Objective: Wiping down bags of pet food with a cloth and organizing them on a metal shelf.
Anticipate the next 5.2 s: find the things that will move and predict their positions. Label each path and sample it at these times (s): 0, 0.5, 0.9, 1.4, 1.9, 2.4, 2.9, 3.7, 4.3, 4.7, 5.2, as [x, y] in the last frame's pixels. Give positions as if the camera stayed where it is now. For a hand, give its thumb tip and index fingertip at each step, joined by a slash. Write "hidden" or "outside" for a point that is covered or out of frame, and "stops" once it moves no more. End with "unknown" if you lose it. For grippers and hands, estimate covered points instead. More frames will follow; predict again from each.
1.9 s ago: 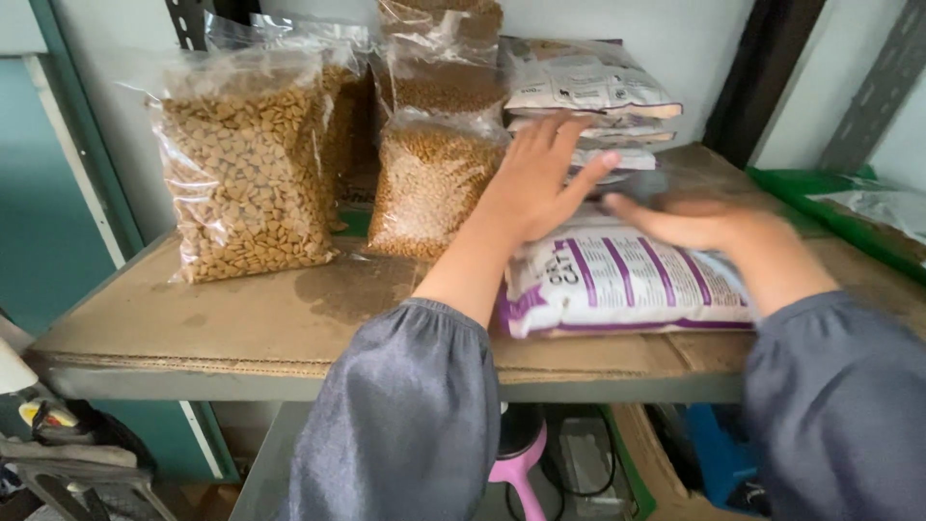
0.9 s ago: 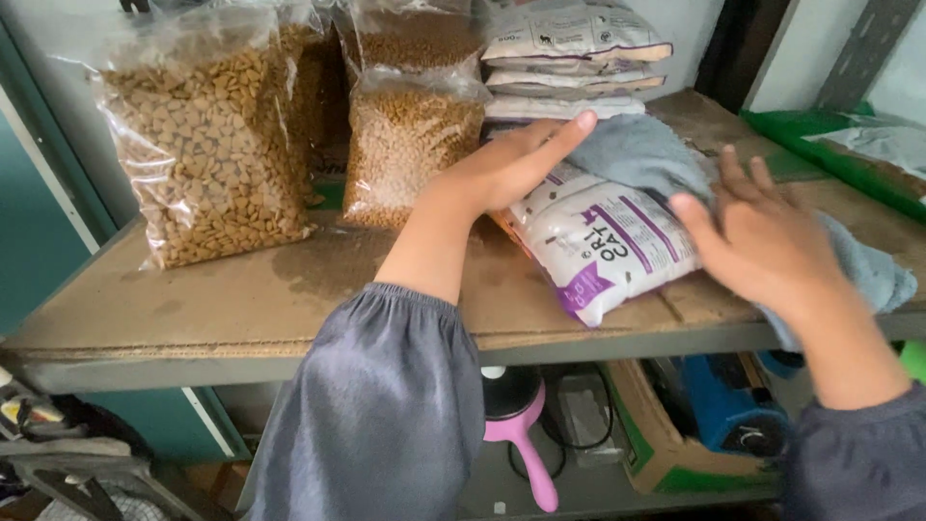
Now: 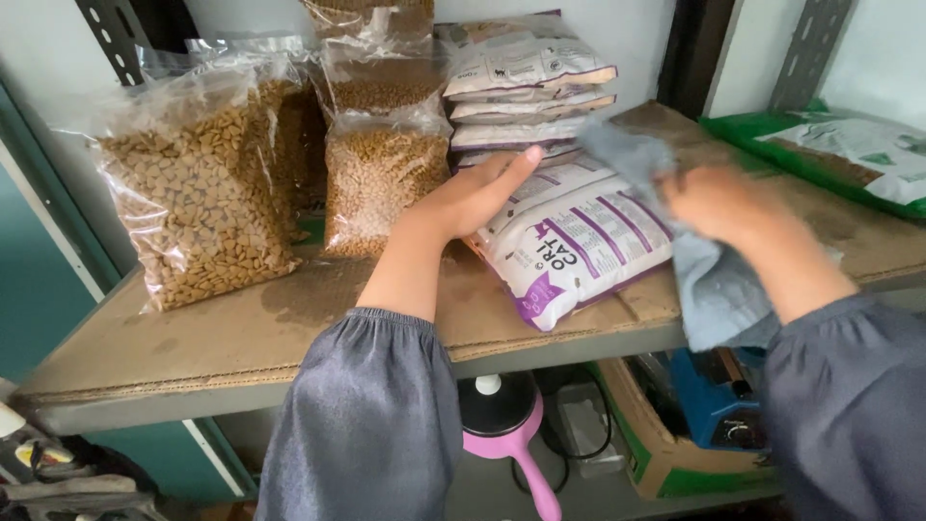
white and purple Ori Cat food bag: [579, 232] [620, 191] [624, 204] [624, 204] [554, 235] [577, 226] [580, 233] [595, 228] [595, 231] [587, 233] [586, 231]
light blue cloth: [702, 239] [630, 279] [578, 245] [584, 300] [644, 232] [682, 219] [687, 227] [727, 222] [725, 230] [700, 224] [709, 220]
left hand: [537, 145]/[522, 152] [508, 111]/[519, 110] [492, 109]/[512, 107] [498, 110]/[514, 108] [514, 119]/[505, 114] [569, 186]/[540, 169] [586, 217]/[533, 173] [614, 189]/[580, 153] [616, 190]/[555, 166] stops
right hand: [662, 188]/[680, 227] [500, 266]/[504, 245] [455, 247]/[475, 228] [491, 328]/[471, 299] [585, 170]/[586, 145] [651, 156]/[682, 172] [667, 188]/[648, 183] [677, 196]/[669, 183] [669, 199]/[670, 174] [638, 166]/[635, 166] [651, 168]/[657, 171]

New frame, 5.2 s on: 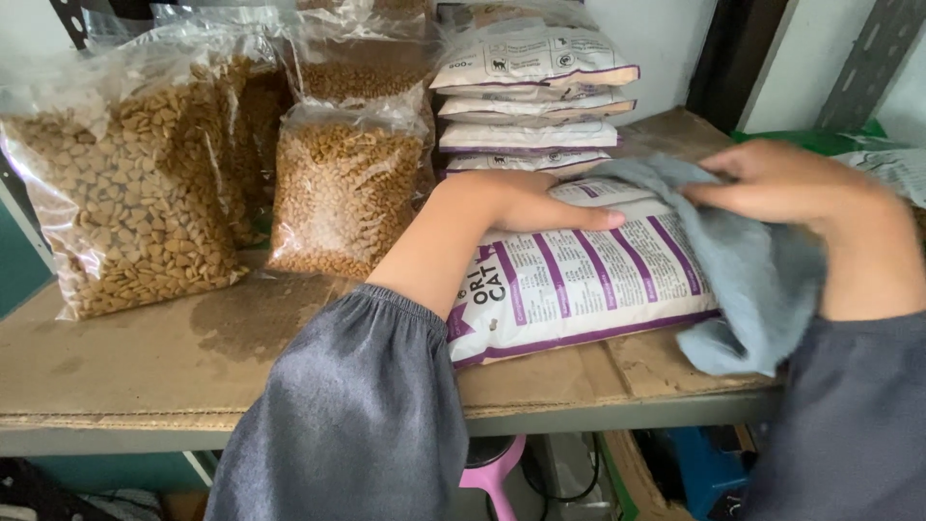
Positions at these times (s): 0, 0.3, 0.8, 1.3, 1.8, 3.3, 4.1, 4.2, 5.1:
white and purple Ori Cat food bag: [579, 268] [594, 272] [586, 271] [564, 272] [538, 281] stops
light blue cloth: [738, 260] [781, 280] [775, 287] [718, 278] [714, 286] [759, 300] [640, 359] [692, 353] [666, 363]
left hand: [625, 218]/[552, 178] [627, 223]/[553, 177] [627, 226]/[559, 174] [616, 166]/[585, 183] [573, 133]/[544, 65] [523, 106]/[508, 29] [523, 110]/[509, 32] [524, 108]/[508, 33] [525, 107]/[501, 14]
right hand: [672, 189]/[680, 192] [713, 230]/[703, 220] [702, 235]/[687, 219] [629, 224]/[629, 163] [625, 205]/[641, 195] [723, 222]/[748, 224] [548, 276]/[578, 210] [634, 241]/[673, 202] [598, 228]/[669, 207]

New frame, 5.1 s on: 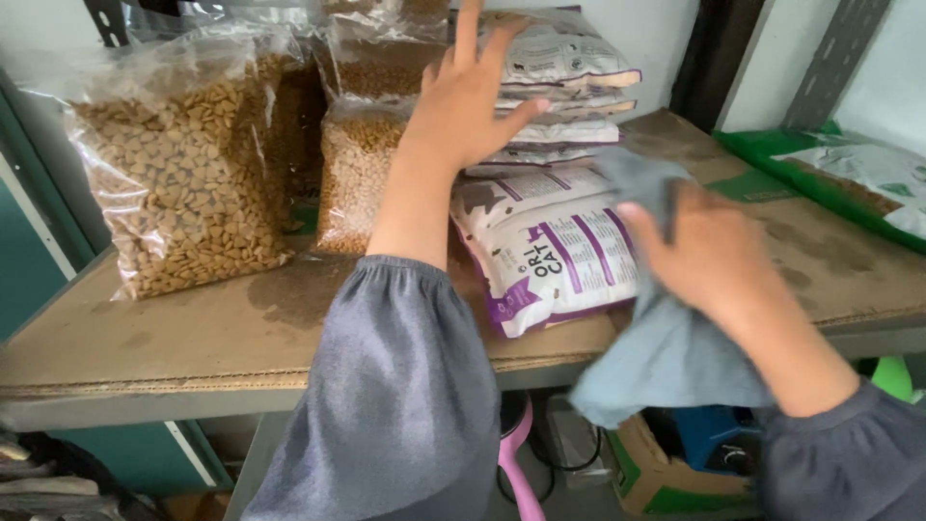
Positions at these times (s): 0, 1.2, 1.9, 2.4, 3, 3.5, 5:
white and purple Ori Cat food bag: [561, 243] [561, 243] [561, 243] [561, 243] [564, 239] [593, 240] [629, 280]
light blue cloth: [673, 318] [573, 292] [613, 295] [584, 327] [646, 290] [665, 296] [749, 267]
left hand: [549, 104]/[530, 24] [539, 98]/[515, 30] [540, 79]/[514, 23] [538, 98]/[509, 65] [597, 179]/[559, 182] [620, 138]/[566, 175] [594, 203]/[533, 206]
right hand: [617, 205]/[669, 190] [490, 311]/[494, 247] [500, 162]/[552, 174] [475, 273]/[463, 237] [568, 157]/[623, 157] [580, 192]/[575, 189] [751, 166]/[696, 158]

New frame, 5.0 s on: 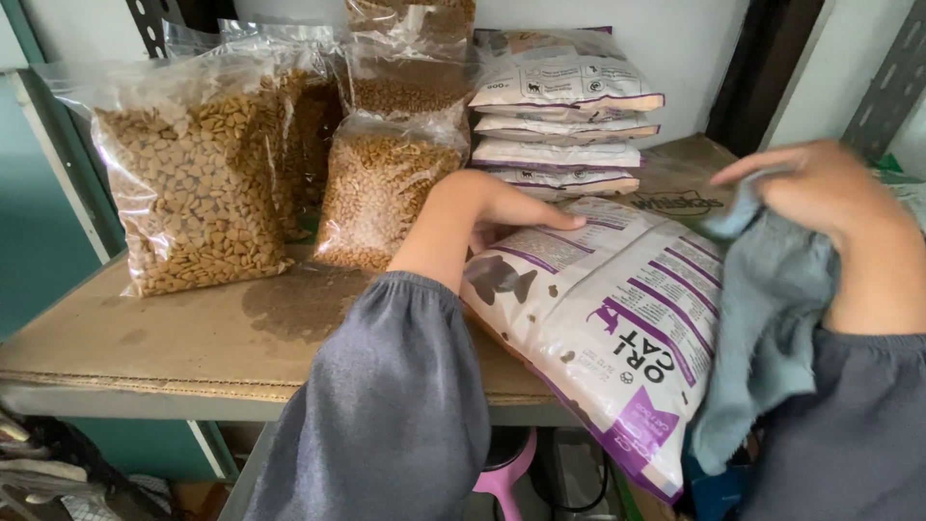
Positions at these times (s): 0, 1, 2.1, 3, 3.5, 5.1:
white and purple Ori Cat food bag: [608, 311] [576, 314] [651, 136] [640, 273] [599, 315] [546, 343]
light blue cloth: [764, 304] [770, 371] [712, 315] [818, 358] [775, 292] [775, 423]
left hand: [587, 228]/[535, 225] [567, 217]/[558, 221] [603, 102]/[592, 121] [594, 254]/[575, 261] [571, 282]/[531, 225] [529, 88]/[519, 52]
right hand: [771, 197]/[712, 184] [680, 375]/[658, 313] [789, 103]/[788, 95] [763, 215]/[733, 243] [746, 179]/[718, 141] [622, 241]/[639, 254]

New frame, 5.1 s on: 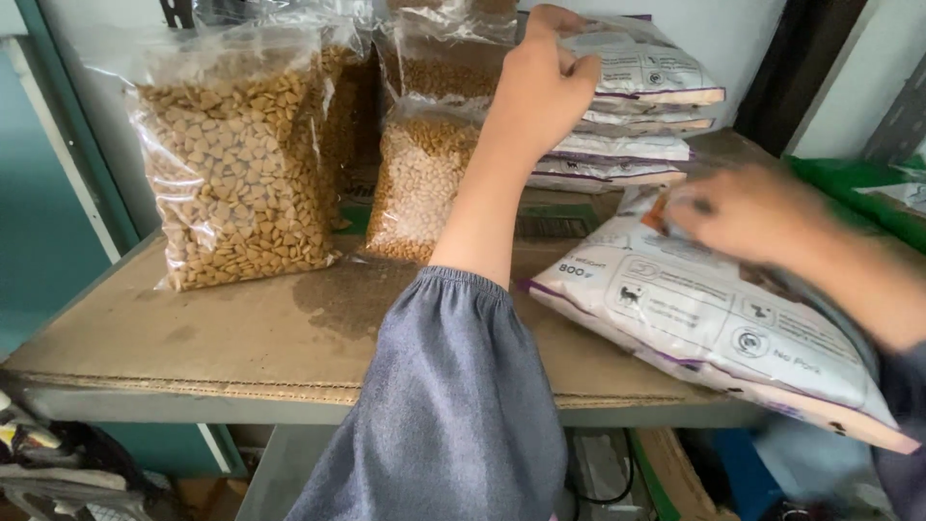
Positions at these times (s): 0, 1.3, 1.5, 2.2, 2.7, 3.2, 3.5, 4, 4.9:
white and purple Ori Cat food bag: [702, 304] [702, 304] [702, 304] [702, 304] [702, 304] [702, 304] [702, 304] [702, 304] [745, 271]
light blue cloth: [825, 391] [865, 354] [809, 361] [761, 352] [760, 305] [775, 321] [847, 396] [905, 390] [838, 366]
left hand: [592, 60]/[582, 23] [587, 74]/[578, 40] [592, 66]/[583, 31] [508, 10]/outside outside [481, 2]/outside [489, 2]/outside [513, 7]/outside [683, 197]/[642, 201]
right hand: [671, 218]/[683, 232] [715, 279]/[741, 307] [618, 267]/[710, 321] [535, 279]/[599, 286] [550, 136]/[560, 227] [564, 224]/[573, 248] [642, 295]/[645, 321] [854, 197]/[863, 315] [717, 194]/[710, 193]

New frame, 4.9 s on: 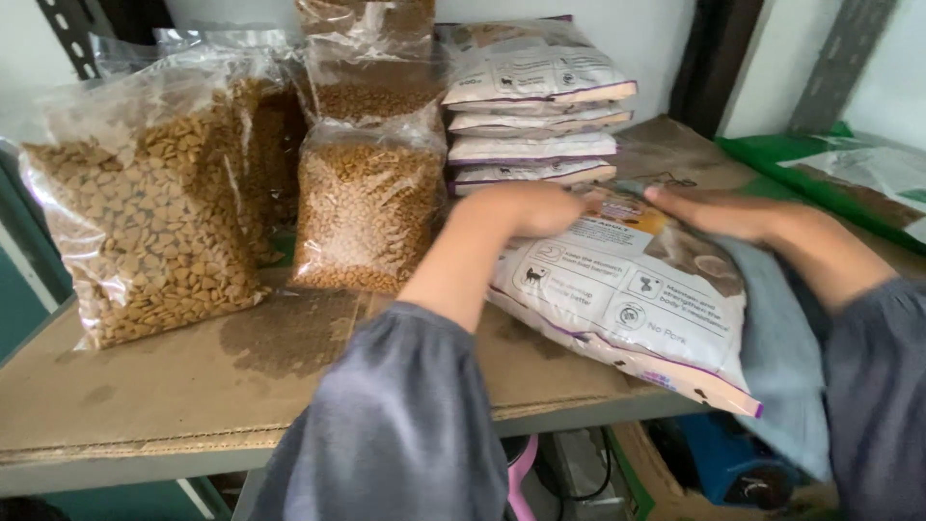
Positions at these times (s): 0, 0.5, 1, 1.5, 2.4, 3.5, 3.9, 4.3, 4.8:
white and purple Ori Cat food bag: [629, 282] [621, 294] [633, 304] [658, 328] outside outside outside outside outside
light blue cloth: [781, 340] [705, 338] [815, 372] [812, 452] [658, 123] [685, 121] [672, 157] [694, 126] [665, 119]
left hand: [607, 196]/[577, 201] [538, 220]/[515, 243] [601, 226]/[532, 233] [621, 221]/[608, 238] [548, 113]/[514, 14] [444, 52]/outside [533, 107]/[527, 5] [518, 112]/outside [515, 106]/[540, 4]
right hand: [646, 186]/[647, 183] [548, 320]/[533, 252] [825, 212]/[786, 274] [731, 294]/[743, 298] outside [636, 10]/outside [599, 117]/[567, 39] [621, 56]/[556, 45] outside

